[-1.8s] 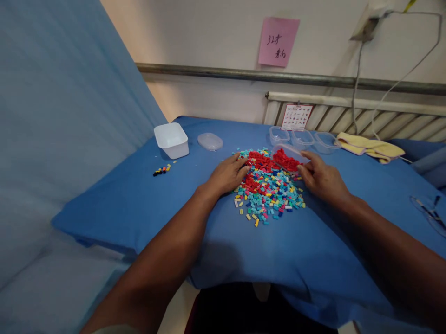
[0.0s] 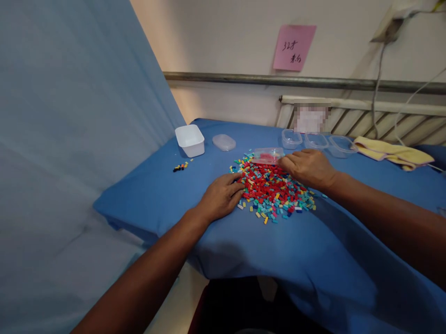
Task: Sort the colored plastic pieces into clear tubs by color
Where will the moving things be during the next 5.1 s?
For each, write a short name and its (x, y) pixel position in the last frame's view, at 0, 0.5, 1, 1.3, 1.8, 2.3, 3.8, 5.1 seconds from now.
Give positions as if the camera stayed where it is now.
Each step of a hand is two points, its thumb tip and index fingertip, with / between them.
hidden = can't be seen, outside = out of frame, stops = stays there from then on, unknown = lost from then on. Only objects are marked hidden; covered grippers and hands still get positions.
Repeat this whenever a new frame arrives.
clear plastic tub: (268, 156) (380, 139) (366, 153) stops
pile of colored plastic pieces: (273, 188) (273, 188) (273, 188) (273, 188) (279, 182) (284, 182) (274, 182) (269, 183)
left hand: (243, 192)/(246, 188) (256, 185)/(246, 167) (261, 178)/(252, 163) (261, 177)/(251, 159) (280, 151)/(267, 146) (286, 167)/(286, 164) (257, 151)/(255, 156) (264, 144)/(265, 154)
right hand: (284, 163)/(283, 167) (382, 152)/(379, 158) (374, 149)/(370, 152) (369, 158)/(369, 161) (360, 165)/(361, 167) unknown

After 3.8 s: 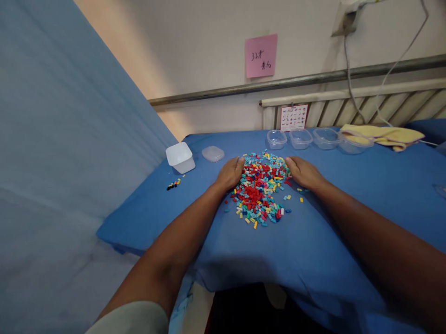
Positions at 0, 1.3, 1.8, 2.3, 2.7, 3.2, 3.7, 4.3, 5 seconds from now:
pile of colored plastic pieces: (261, 187) (259, 191) (259, 194) (257, 199) (256, 199) (261, 197) (261, 188) (263, 184) (259, 189)
left hand: (243, 159)/(244, 163) (249, 151)/(253, 160) (254, 145)/(260, 160) (248, 162)/(260, 170) (268, 229)/(259, 184) (264, 228)/(249, 183) (258, 198)/(260, 172) (259, 173)/(261, 165) (250, 172)/(255, 158)
right hand: (284, 159)/(286, 168) (254, 147)/(253, 161) (263, 145)/(257, 159) (262, 159)/(251, 165) (267, 195)/(259, 175) (273, 229)/(273, 183) (271, 196)/(264, 174) (265, 175)/(263, 168) (249, 167)/(250, 156)

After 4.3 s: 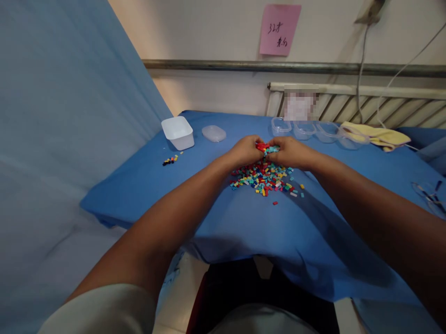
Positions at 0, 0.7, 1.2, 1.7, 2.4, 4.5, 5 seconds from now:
left hand: (262, 156)/(264, 149) (254, 154)/(259, 140) (236, 191)/(244, 160) unknown
right hand: (268, 158)/(265, 152) (253, 149)/(254, 138) (273, 180)/(266, 153) (267, 178)/(259, 150) (264, 154)/(262, 130) (266, 152)/(256, 142) (268, 179)/(259, 148)

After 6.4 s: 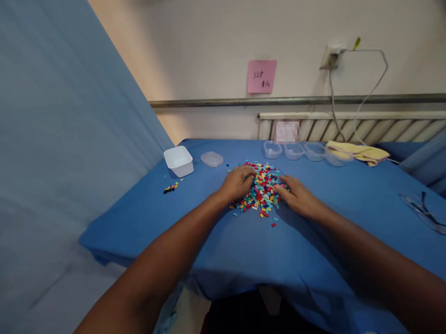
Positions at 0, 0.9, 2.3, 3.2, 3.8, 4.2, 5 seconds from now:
left hand: (253, 176)/(258, 176) (244, 155)/(247, 161) (248, 192)/(245, 176) (234, 176)/(226, 173) (276, 210)/(268, 182) (271, 180)/(269, 176) (282, 189)/(280, 178)
right hand: (274, 186)/(274, 180) (267, 159)/(263, 165) (244, 189)/(241, 176) (304, 176)/(303, 169) (333, 176)/(335, 173) (334, 178)/(333, 173) (332, 181)/(327, 174)

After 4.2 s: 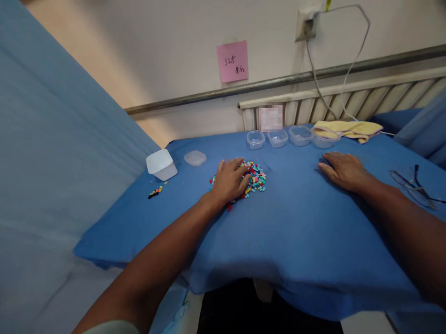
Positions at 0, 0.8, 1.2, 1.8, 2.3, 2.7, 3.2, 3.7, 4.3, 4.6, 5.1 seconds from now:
pile of colored plastic pieces: (242, 181) (237, 179) (242, 183) (241, 183) (242, 182) (245, 184) (239, 187) (238, 190) (244, 193) (243, 191) (238, 192)
left hand: (250, 176)/(249, 171) (261, 183)/(261, 172) (231, 193)/(233, 181) (248, 166)/(242, 160) (255, 194)/(251, 180) (243, 186)/(240, 174) (219, 171)/(224, 176) (215, 148)/(229, 149) (227, 152)/(234, 164) (225, 148)/(236, 157) (222, 158)/(236, 161)
right hand: (319, 165)/(319, 159) (315, 168)/(312, 161) (314, 169)/(313, 163) (315, 169)/(313, 163) (315, 170)/(311, 164) (292, 176)/(287, 169) (244, 161)/(246, 173) (238, 145)/(230, 149) (234, 146)/(236, 159) (236, 143)/(234, 155) (234, 150)/(226, 156)

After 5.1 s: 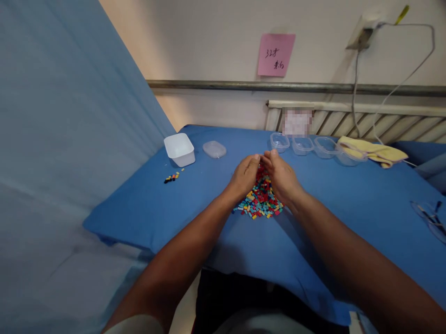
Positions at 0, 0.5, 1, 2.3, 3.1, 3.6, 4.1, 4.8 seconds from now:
pile of colored plastic pieces: (261, 192) (260, 189) (260, 184) (261, 184) (258, 183) (264, 183) (256, 187) (257, 188)
left hand: (259, 155)/(268, 161) (250, 218)/(245, 189) (254, 186)/(259, 171) (272, 178)/(267, 164) (250, 166)/(243, 159) (253, 169)/(243, 161) (240, 159)/(244, 160) (238, 156)/(246, 160)
right hand: (274, 150)/(258, 154) (272, 215)/(272, 187) (262, 187)/(259, 171) (287, 187)/(284, 183) (280, 181)/(274, 171) (277, 184)/(276, 173) (267, 165)/(263, 163) (253, 162)/(246, 165)

